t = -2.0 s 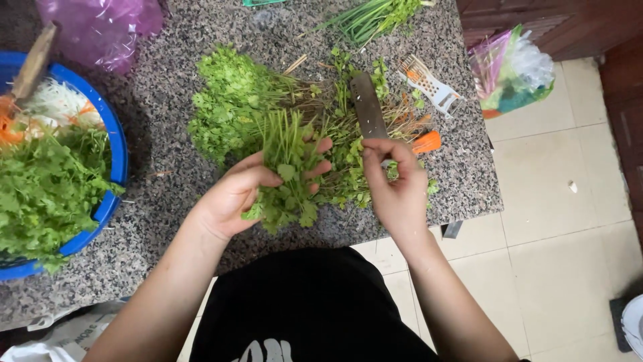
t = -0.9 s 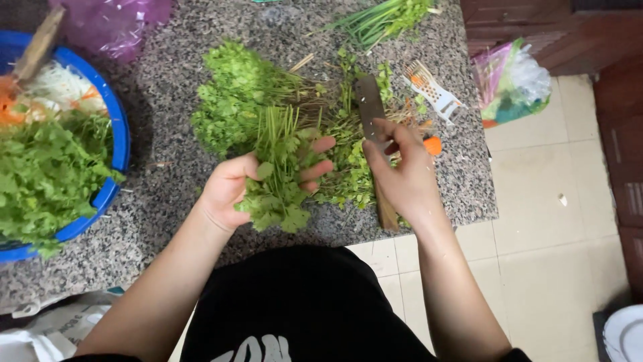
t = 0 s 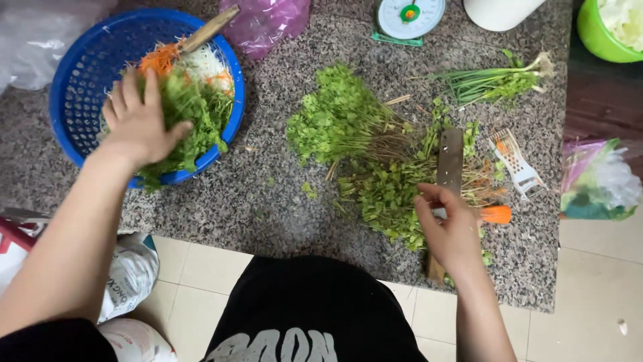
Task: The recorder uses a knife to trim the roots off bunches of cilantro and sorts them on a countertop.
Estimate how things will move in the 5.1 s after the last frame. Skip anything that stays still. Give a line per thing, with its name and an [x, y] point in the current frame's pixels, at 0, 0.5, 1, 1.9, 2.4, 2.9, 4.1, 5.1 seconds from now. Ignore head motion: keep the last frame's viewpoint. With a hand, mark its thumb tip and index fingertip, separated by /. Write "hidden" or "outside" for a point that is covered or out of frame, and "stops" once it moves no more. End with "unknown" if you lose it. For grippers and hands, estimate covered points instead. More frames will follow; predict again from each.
wooden-handled kitchen knife: [447, 191] [447, 191] [444, 201] [401, 233] [420, 232] [441, 187] [410, 206] [412, 206]
small cilantro bunch: [183, 111] [181, 125] hidden hidden hidden hidden hidden hidden
small cilantro bunch: hidden hidden hidden hidden hidden hidden [317, 167] [332, 185]
large bundle of cilantro with roots: [342, 121] [342, 121] [346, 117] [354, 112] [354, 110] [341, 110] [336, 120] [336, 120]
pile of cilantro scraps and roots: [407, 186] [407, 186] [407, 186] [448, 200] [459, 194] [480, 168] [466, 173] [466, 173]
left hand: [185, 121]/[153, 68] [186, 139]/[170, 92] [337, 163]/[347, 135] [341, 138]/[350, 119] [342, 132]/[341, 112] [331, 144]/[335, 125] [330, 177]/[343, 152] [345, 186]/[346, 188]
right hand: [418, 199]/[421, 186] [412, 214]/[418, 202] [429, 229]/[449, 224] [417, 278]/[425, 256] [428, 271]/[436, 250] [442, 231]/[457, 212] [407, 253]/[409, 251] [413, 249]/[417, 242]

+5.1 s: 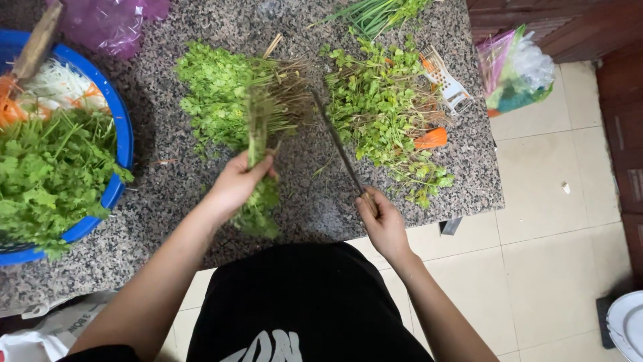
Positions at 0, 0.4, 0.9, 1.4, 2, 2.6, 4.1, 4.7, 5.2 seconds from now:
wooden-handled kitchen knife: [346, 159] [349, 164] [342, 180] [336, 183] [343, 197] [382, 207] stops
small cilantro bunch: [258, 166] [268, 177] [293, 161] [253, 170] [285, 179] [324, 156] [376, 164] [318, 184] [321, 191]
left hand: [272, 163]/[276, 164] [276, 163]/[288, 165] [294, 174]/[289, 162] [286, 165]/[283, 157] [279, 135]/[293, 144] [307, 117]/[322, 124] [368, 195]/[380, 188] [308, 134]/[327, 111] [306, 146]/[337, 119]
right hand: [359, 202]/[362, 192] [360, 208]/[362, 196] [356, 218]/[357, 195] [345, 219]/[344, 198] [343, 218]/[336, 206] [312, 179]/[343, 143] [389, 199]/[393, 184] [348, 216]/[345, 188] [374, 154]/[370, 157]

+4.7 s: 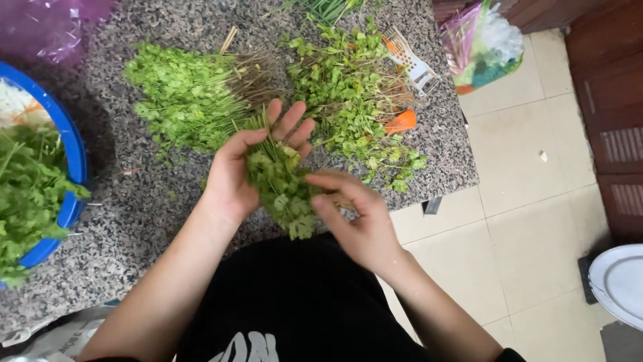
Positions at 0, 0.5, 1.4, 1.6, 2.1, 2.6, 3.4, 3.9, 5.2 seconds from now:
wooden-handled kitchen knife: [340, 201] [340, 201] [340, 201] [340, 201] [340, 201] [340, 201] [340, 201] [340, 201] [279, 191]
small cilantro bunch: [279, 181] [281, 188] [283, 182] [287, 187] [281, 186] [285, 159] [297, 150] [224, 156] hidden
left hand: [262, 131]/[279, 105] [260, 143]/[288, 112] [270, 134]/[297, 109] [271, 135]/[296, 112] [265, 128]/[293, 111] [267, 136]/[278, 105] [268, 160]/[281, 122] [221, 137]/[234, 112] [178, 148]/[171, 129]
right hand: [312, 210]/[306, 182] [333, 143]/[330, 147] [301, 173]/[305, 158] [301, 174]/[304, 168] [379, 127]/[387, 109] [290, 179]/[304, 150] [319, 155]/[302, 152] [315, 159]/[307, 150] [310, 196]/[314, 183]

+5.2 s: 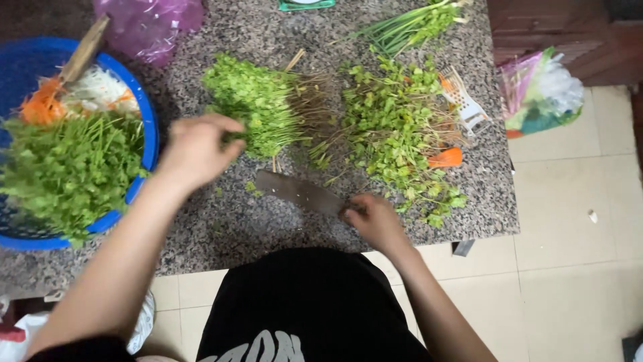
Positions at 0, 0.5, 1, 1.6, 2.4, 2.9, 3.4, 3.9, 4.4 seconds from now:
wooden-handled kitchen knife: [327, 201] [348, 211] [375, 173] [369, 165] [335, 166] [356, 182] [342, 194] [355, 201] [355, 201]
small cilantro bunch: hidden [274, 127] [277, 138] [272, 146] [240, 144] [259, 155] [280, 160] [309, 171] [319, 176]
left hand: [240, 148]/[237, 131] [280, 146]/[270, 117] [275, 152]/[280, 128] [270, 157]/[278, 134] [234, 146]/[265, 118] [272, 148]/[284, 142] [303, 160]/[306, 153] [328, 169]/[332, 168] [340, 183]/[342, 175]
right hand: [349, 212]/[354, 200] [370, 232]/[372, 216] [385, 219]/[397, 206] [376, 209]/[387, 186] [348, 201]/[355, 180] [372, 222]/[381, 203] [351, 190]/[353, 180] [377, 159]/[376, 148] [355, 163]/[351, 156]

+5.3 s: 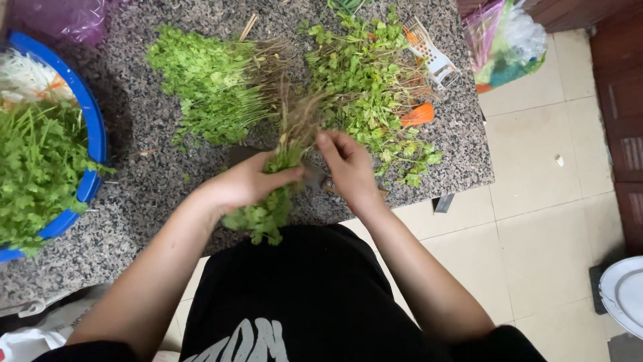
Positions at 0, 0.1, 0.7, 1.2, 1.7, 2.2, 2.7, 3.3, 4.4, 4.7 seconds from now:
wooden-handled kitchen knife: [312, 178] [312, 178] [322, 170] [314, 182] [307, 178] [315, 184] [261, 154] stops
small cilantro bunch: [282, 166] [270, 166] [234, 173] [267, 166] [267, 182] [265, 174] [316, 143] [380, 145] [324, 150] [322, 146]
left hand: [301, 174]/[305, 171] [289, 172]/[291, 174] [249, 174]/[247, 171] [279, 172]/[278, 168] [292, 177]/[287, 176] [269, 137]/[286, 131] [307, 116]/[325, 114] [308, 161]/[304, 153] [310, 128]/[340, 114] [324, 165]/[336, 113]
right hand: [319, 142]/[315, 140] [315, 166]/[318, 157] [347, 201]/[350, 186] [338, 209]/[338, 197] [323, 198]/[328, 192] [321, 199]/[323, 177] [313, 169]/[332, 138] [401, 176]/[398, 165] [335, 174]/[366, 133] [334, 159]/[344, 138]

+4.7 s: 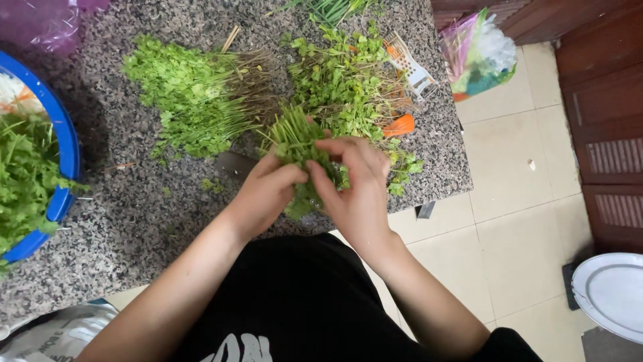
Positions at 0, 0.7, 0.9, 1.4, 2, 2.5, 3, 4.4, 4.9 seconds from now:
small cilantro bunch: [300, 156] [296, 163] [290, 163] [285, 168] [279, 161] [275, 165] [284, 170] stops
left hand: [303, 174]/[314, 123] [306, 174]/[308, 151] [301, 174]/[306, 149] [290, 174]/[299, 133] [295, 162]/[291, 134] [286, 163]/[291, 132] [303, 179]/[295, 145] [287, 180]/[297, 147] [298, 179]/[299, 129]
right hand: [312, 168]/[322, 147] [328, 160]/[325, 149] [318, 165]/[320, 146] [336, 150]/[335, 148] [323, 152]/[323, 148] [381, 123]/[379, 124] [329, 163]/[328, 155] [309, 165]/[311, 157] [305, 170]/[313, 160]

